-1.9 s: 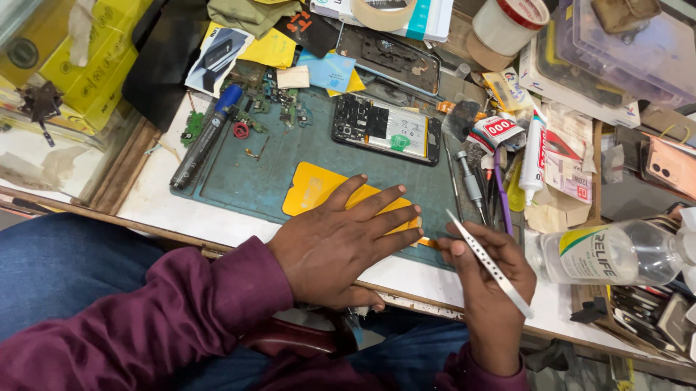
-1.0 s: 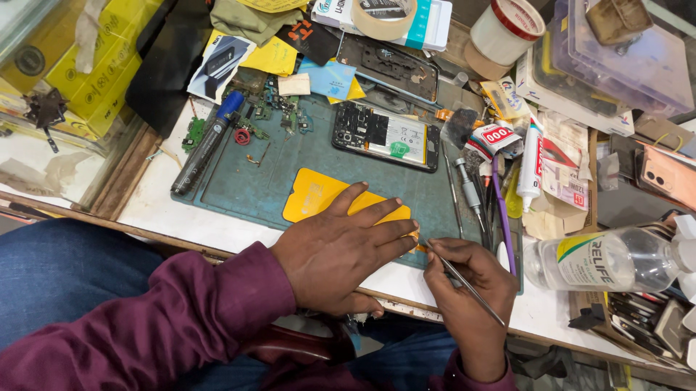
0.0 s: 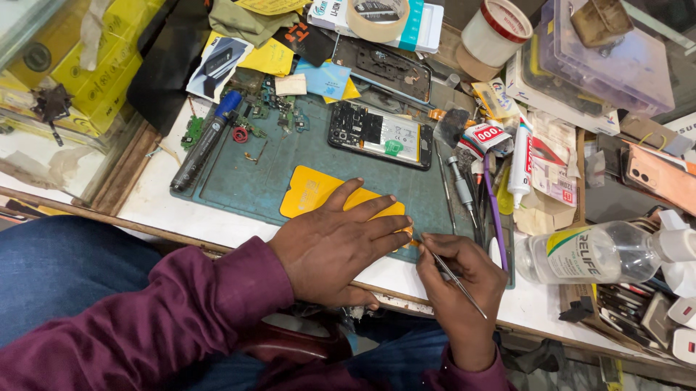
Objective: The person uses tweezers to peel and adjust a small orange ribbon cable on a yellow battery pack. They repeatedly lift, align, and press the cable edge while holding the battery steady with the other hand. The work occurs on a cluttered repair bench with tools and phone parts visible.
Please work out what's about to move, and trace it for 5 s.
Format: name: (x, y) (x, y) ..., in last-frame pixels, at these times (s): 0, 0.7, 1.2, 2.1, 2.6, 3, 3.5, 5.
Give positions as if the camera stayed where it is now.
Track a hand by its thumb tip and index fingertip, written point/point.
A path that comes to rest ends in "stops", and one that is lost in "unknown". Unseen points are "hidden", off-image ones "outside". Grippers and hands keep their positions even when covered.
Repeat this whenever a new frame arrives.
metal tweezers: (454, 278) (455, 277) (493, 320) (441, 277) (437, 280) (444, 276) (443, 275) (392, 345)
left hand: (370, 308)/(406, 234) (369, 308)/(405, 234) (372, 303)/(407, 232) (381, 303)/(390, 229) (379, 305)/(392, 230) (379, 305)/(394, 230) (375, 313)/(404, 228) (371, 300)/(403, 227)
right hand: (423, 251)/(428, 244) (423, 251)/(427, 242) (471, 291)/(467, 259) (415, 253)/(420, 245) (415, 252)/(414, 243) (415, 249)/(423, 237) (416, 249)/(422, 238) (417, 386)/(405, 378)

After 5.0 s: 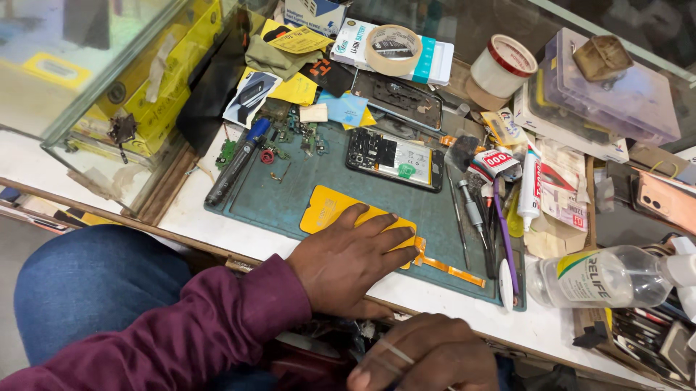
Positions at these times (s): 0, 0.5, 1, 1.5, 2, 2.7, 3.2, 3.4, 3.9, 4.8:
metal tweezers: (405, 357) (481, 305) (473, 293) (483, 286) (478, 297) (478, 298) (468, 297) (465, 301) stops
left hand: (384, 317)/(415, 246) (387, 316)/(416, 248) (401, 327)/(430, 237) (410, 292)/(428, 199) (390, 338)/(420, 256) (383, 321)/(418, 260) stops
right hand: outside/(417, 390) (453, 284)/(458, 255) (468, 299)/(453, 244) (467, 257)/(481, 223) (446, 266)/(457, 256) (439, 274)/(445, 268) stops

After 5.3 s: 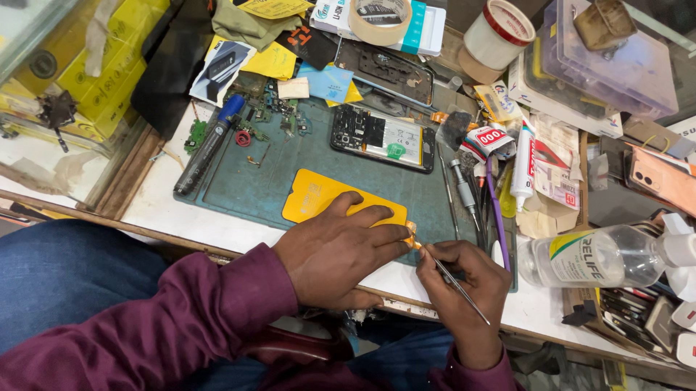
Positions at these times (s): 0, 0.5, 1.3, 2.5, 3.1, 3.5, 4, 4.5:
metal tweezers: (456, 285) (466, 285) (457, 278) (453, 282) (448, 291) (436, 296) stops
left hand: (372, 306)/(406, 245) (384, 321)/(416, 244) unknown
right hand: (424, 254)/(434, 250) (429, 253)/(436, 252) (426, 253)/(433, 246) (421, 254)/(430, 251) (418, 261)/(425, 256) stops

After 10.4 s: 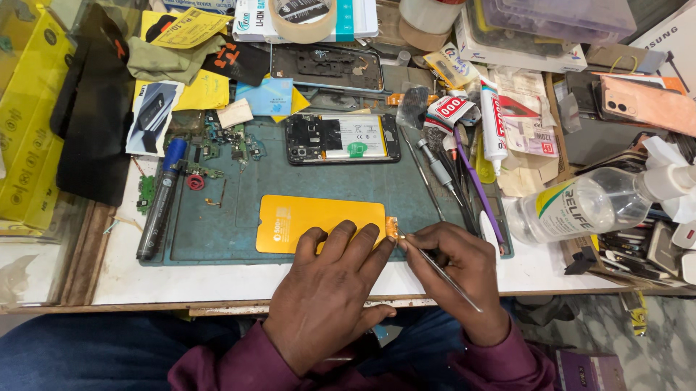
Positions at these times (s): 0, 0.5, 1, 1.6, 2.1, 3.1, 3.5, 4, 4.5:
metal tweezers: (443, 275) (437, 274) (446, 275) (446, 273) (438, 272) (447, 274) (482, 261) (442, 226) (427, 231)
right hand: (405, 245)/(409, 238) (407, 246)/(409, 237) (406, 245)/(409, 238) (406, 243)/(409, 236) (407, 243)/(410, 236) (410, 246)/(415, 238) (449, 246)/(457, 213) (441, 234)/(439, 208) (425, 238)/(421, 222)

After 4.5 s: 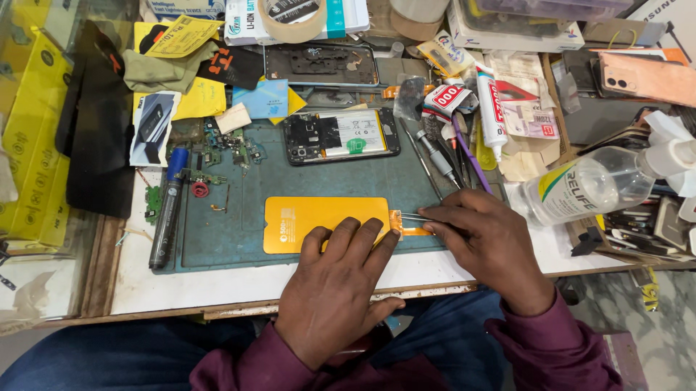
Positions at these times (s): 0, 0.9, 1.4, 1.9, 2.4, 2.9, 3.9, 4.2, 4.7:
metal tweezers: (431, 220) (432, 218) (435, 221) (436, 221) (431, 222) (440, 215) (429, 285) (471, 249) (464, 237)
left hand: (400, 307)/(390, 233) (400, 307)/(390, 231) (398, 306)/(389, 231) (398, 307)/(389, 232) (398, 307)/(390, 232) (399, 306)/(389, 232) (382, 298)/(381, 288) (384, 326)/(394, 301) (392, 325)/(402, 243)
right hand: (429, 227)/(424, 211) (427, 220)/(425, 212) (426, 226)/(423, 211) (424, 225)/(426, 219) (425, 224)/(427, 219) (431, 220)/(432, 209) (431, 286)/(433, 270) (474, 251)/(474, 228) (478, 231)/(460, 195)

